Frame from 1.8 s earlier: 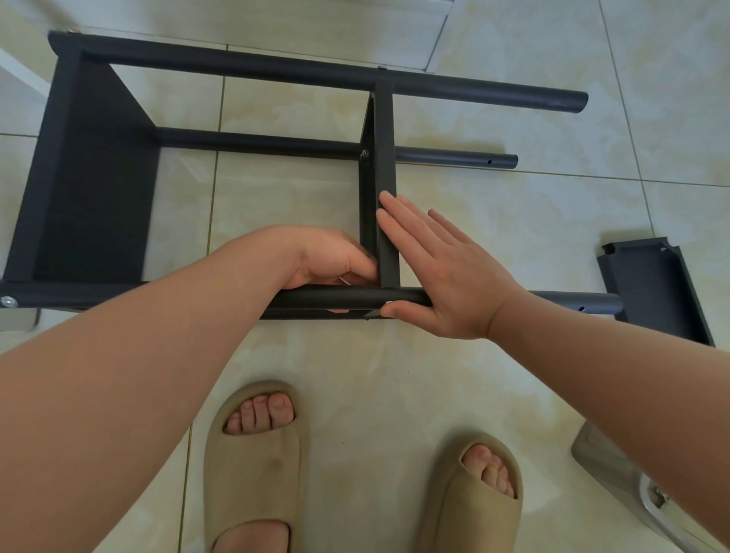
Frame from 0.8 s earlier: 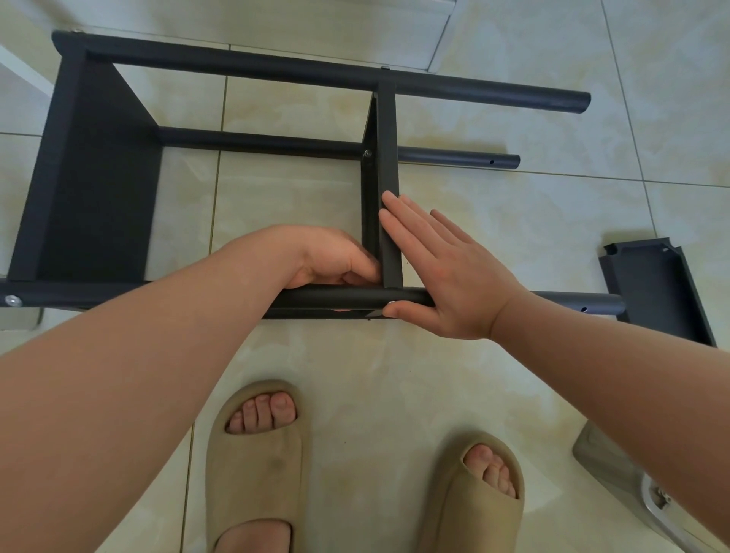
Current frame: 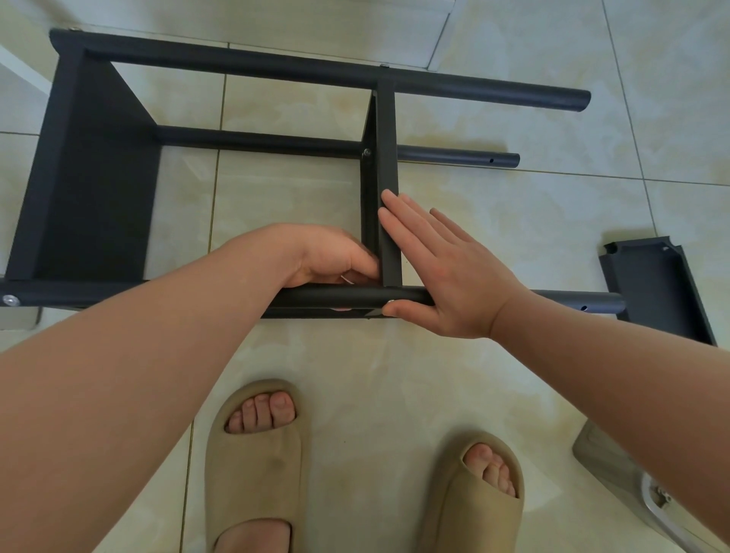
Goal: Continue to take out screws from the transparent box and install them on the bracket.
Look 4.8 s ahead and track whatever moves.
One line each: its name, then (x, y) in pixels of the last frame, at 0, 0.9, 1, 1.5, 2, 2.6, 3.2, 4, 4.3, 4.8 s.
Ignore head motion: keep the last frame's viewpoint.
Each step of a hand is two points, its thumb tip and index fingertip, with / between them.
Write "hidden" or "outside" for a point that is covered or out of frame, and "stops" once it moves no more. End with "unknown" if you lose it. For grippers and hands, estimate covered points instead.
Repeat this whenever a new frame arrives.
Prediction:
left hand: (383, 284)/(387, 294) (373, 281)/(389, 293) (384, 279)/(392, 293) (384, 277)/(393, 290) (375, 285)/(391, 289) (371, 286)/(388, 281) (371, 287)/(373, 291) (371, 286)/(387, 284) (377, 293)/(383, 293) (369, 289)/(388, 285)

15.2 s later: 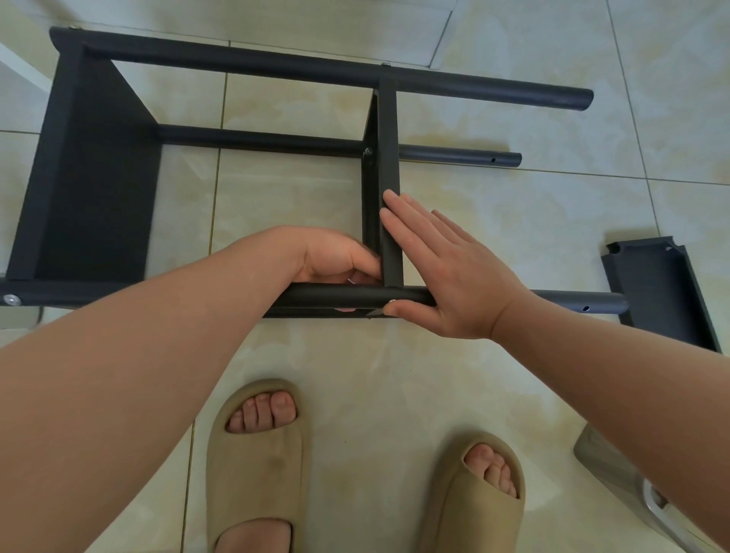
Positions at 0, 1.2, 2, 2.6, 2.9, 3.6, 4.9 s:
black shelf rack frame with four poles: (378, 181) (377, 181) (378, 181) (378, 181) (378, 181) (381, 193) (449, 110)
left hand: (387, 281)/(393, 293) (383, 285)/(394, 294) (374, 291)/(396, 289) (380, 292)/(384, 295) (374, 286)/(391, 290) (339, 206)/(359, 204) unknown
right hand: (381, 298)/(387, 209) (381, 298)/(388, 209) (379, 299)/(387, 210) (380, 299)/(387, 210) (380, 298)/(387, 209) (390, 320)/(400, 208) (707, 232)/(659, 203)

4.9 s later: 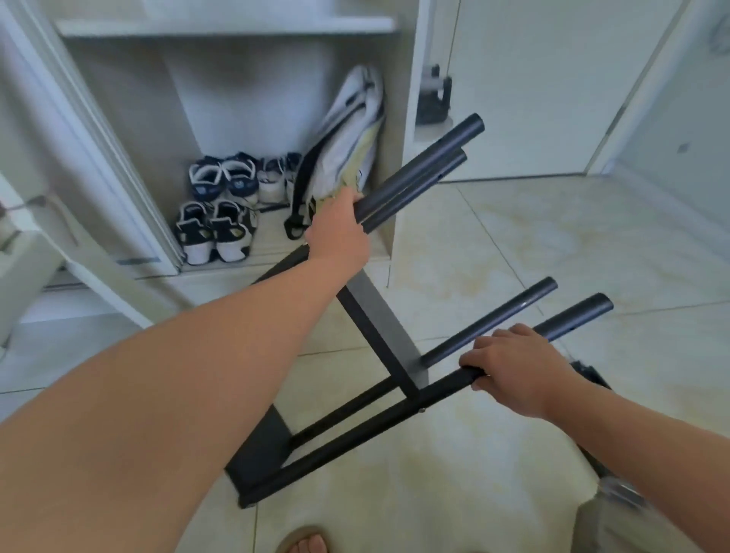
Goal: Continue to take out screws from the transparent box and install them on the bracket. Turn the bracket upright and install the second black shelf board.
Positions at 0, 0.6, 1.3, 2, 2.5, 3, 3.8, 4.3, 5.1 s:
black shelf rack frame with four poles: (382, 331) (319, 352) (300, 371) (289, 379) (281, 357) stops
black shelf board with notched corners: (593, 382) (593, 382) (593, 382) (593, 382) (593, 382) (601, 425) (583, 403) (695, 311) outside
left hand: (353, 227)/(363, 206) (213, 346)/(194, 324) (219, 371)/(205, 355) (219, 387)/(173, 386) (424, 463)/(408, 459) (573, 427)/(554, 407) (548, 362)/(544, 356) (645, 281)/(654, 258) unknown
right hand: (464, 374)/(455, 365) (492, 339)/(484, 327) (459, 343)/(466, 326) (441, 341)/(462, 297) (586, 419)/(597, 375) (658, 444)/(672, 429) (663, 435)/(670, 432) outside unknown

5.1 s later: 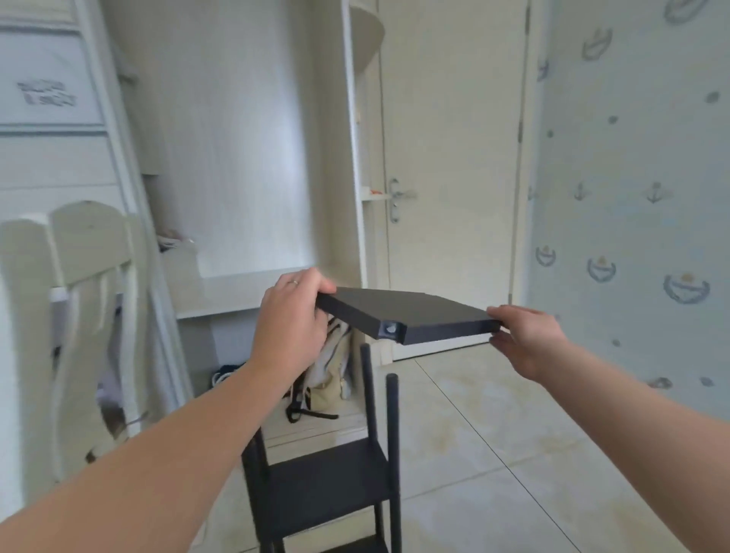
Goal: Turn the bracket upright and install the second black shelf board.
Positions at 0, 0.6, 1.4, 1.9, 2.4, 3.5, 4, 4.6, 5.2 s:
black shelf board with notched corners: (405, 312) (325, 343) (311, 367) (311, 372) (312, 370) (314, 380) (316, 385) (317, 387) (318, 392)
left hand: (316, 308)/(332, 292) (224, 339)/(205, 322) (244, 381)/(246, 396) (245, 390)/(249, 400) (245, 387)/(250, 394) (248, 390)/(250, 402) (252, 394)/(250, 402) (255, 400)/(255, 410) (255, 406)/(256, 412)
right hand: (486, 316)/(489, 315) (412, 344)/(406, 349) (377, 352)/(377, 366) (376, 360)/(377, 370) (379, 359)/(381, 370) (377, 364)/(385, 374) (381, 372)/(389, 378) stops

